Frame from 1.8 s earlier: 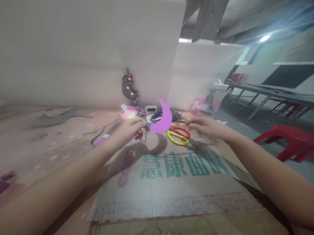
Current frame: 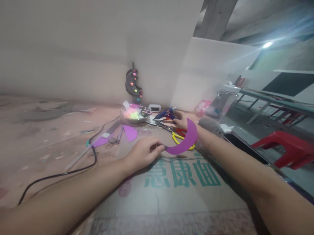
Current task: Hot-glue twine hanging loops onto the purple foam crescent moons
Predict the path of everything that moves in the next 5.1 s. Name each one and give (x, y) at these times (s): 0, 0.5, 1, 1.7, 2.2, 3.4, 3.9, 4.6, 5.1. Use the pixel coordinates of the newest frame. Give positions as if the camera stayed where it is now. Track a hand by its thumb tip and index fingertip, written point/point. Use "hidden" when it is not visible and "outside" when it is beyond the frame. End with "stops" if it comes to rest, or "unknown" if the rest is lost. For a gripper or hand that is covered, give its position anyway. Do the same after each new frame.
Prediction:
purple foam crescent moon: (189, 140) (183, 137) (182, 137) (182, 136) (165, 122) (168, 126) stops
blue hot glue gun: (167, 115) (172, 110) (183, 90) (196, 78) (189, 131) (179, 143) stops
piece of gray twine: (164, 148) (164, 145) (164, 146) (164, 146) (153, 133) (156, 136) stops
left hand: (164, 147)/(162, 151) (163, 144)/(161, 149) (163, 145)/(160, 149) (162, 143)/(160, 150) (152, 131)/(151, 137) (156, 134)/(152, 142) stops
right hand: (172, 120)/(173, 114) (169, 116)/(170, 117) (175, 99)/(175, 101) (188, 86)/(191, 88) (184, 135)/(184, 136) (177, 147)/(179, 144) (176, 147)/(175, 139) (176, 147)/(175, 135) (176, 146)/(174, 133)

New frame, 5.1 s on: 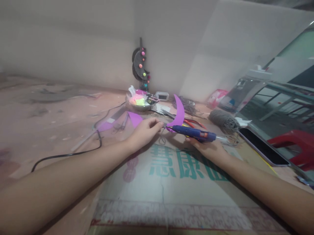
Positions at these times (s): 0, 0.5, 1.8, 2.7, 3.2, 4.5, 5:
purple foam crescent moon: (180, 115) (180, 115) (180, 116) (187, 117) (181, 112) (191, 118) (191, 118)
blue hot glue gun: (194, 133) (195, 132) (196, 131) (184, 111) (179, 104) stops
piece of gray twine: (164, 126) (164, 126) (165, 127) hidden hidden (172, 133) (172, 135)
left hand: (164, 123)/(159, 131) (163, 123)/(159, 131) (164, 124)/(160, 131) (164, 124)/(161, 131) (163, 121)/(159, 129) (169, 132)/(165, 138) (170, 133)/(167, 139)
right hand: (185, 137)/(184, 123) (185, 136)/(185, 123) (187, 134)/(188, 130) unknown

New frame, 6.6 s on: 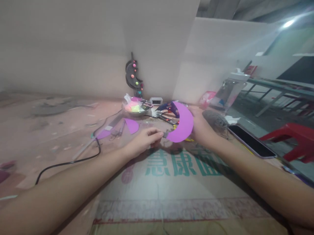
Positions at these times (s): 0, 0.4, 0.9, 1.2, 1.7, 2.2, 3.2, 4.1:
purple foam crescent moon: (185, 124) (178, 115) (173, 118) stops
left hand: (164, 133)/(159, 140) (162, 131)/(160, 136) (166, 136)/(164, 137) (165, 136)/(162, 141) (164, 134)/(162, 140) (164, 137)/(162, 142) (163, 132)/(162, 139) (159, 126)/(162, 132)
right hand: (180, 123)/(176, 115) (174, 128)/(174, 133) (171, 131)/(172, 136) stops

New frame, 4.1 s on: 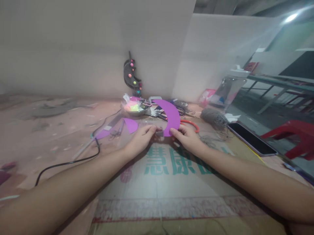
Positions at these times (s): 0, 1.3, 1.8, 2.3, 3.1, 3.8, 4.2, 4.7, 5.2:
purple foam crescent moon: (173, 116) (177, 115) (175, 117) (173, 118) (175, 114) (176, 113) (173, 117) (177, 119) (167, 154)
left hand: (158, 126)/(161, 131) (160, 133)/(162, 131) (162, 135)/(164, 132) (162, 134)/(162, 137) (162, 134)/(163, 129) (161, 133)/(163, 131) (162, 134)/(161, 134) (159, 128)/(160, 135) (160, 129)/(156, 136)
right hand: (170, 129)/(172, 136) (170, 129)/(173, 139) (168, 133)/(170, 138) (167, 134)/(169, 138) (170, 129)/(173, 135) (169, 129)/(173, 134) (168, 132)/(172, 135) (172, 129)/(171, 129) (174, 132)/(171, 130)

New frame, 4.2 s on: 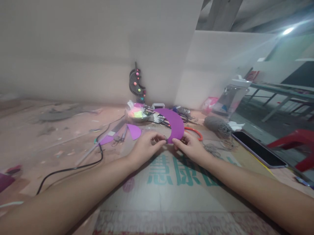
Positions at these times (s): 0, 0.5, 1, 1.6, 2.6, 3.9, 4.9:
purple foam crescent moon: (177, 124) (181, 126) (171, 163) (171, 164) (171, 160) (168, 160) (167, 162)
blue hot glue gun: (173, 110) (173, 110) (173, 110) (173, 110) (173, 110) (191, 136) (189, 140)
piece of gray twine: (165, 140) (167, 137) (164, 139) (168, 140) (165, 146) (163, 146) (163, 149)
left hand: (165, 142)/(165, 141) (163, 135)/(163, 142) (163, 136)/(160, 143) (162, 136)/(158, 144) (161, 134)/(159, 142) stops
right hand: (172, 139)/(175, 142) (176, 137)/(175, 137) (177, 140)/(175, 137) (177, 135)/(174, 137) (178, 120)/(178, 112) (185, 141)/(186, 142) unknown

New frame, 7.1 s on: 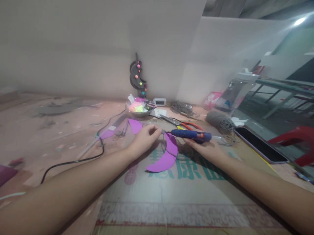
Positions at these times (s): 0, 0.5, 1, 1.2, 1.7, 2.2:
purple foam crescent moon: (169, 157) (169, 159) (171, 156) (171, 156) (172, 155) (171, 151)
blue hot glue gun: hidden (191, 134) (200, 120) (188, 110) (171, 107) (171, 108)

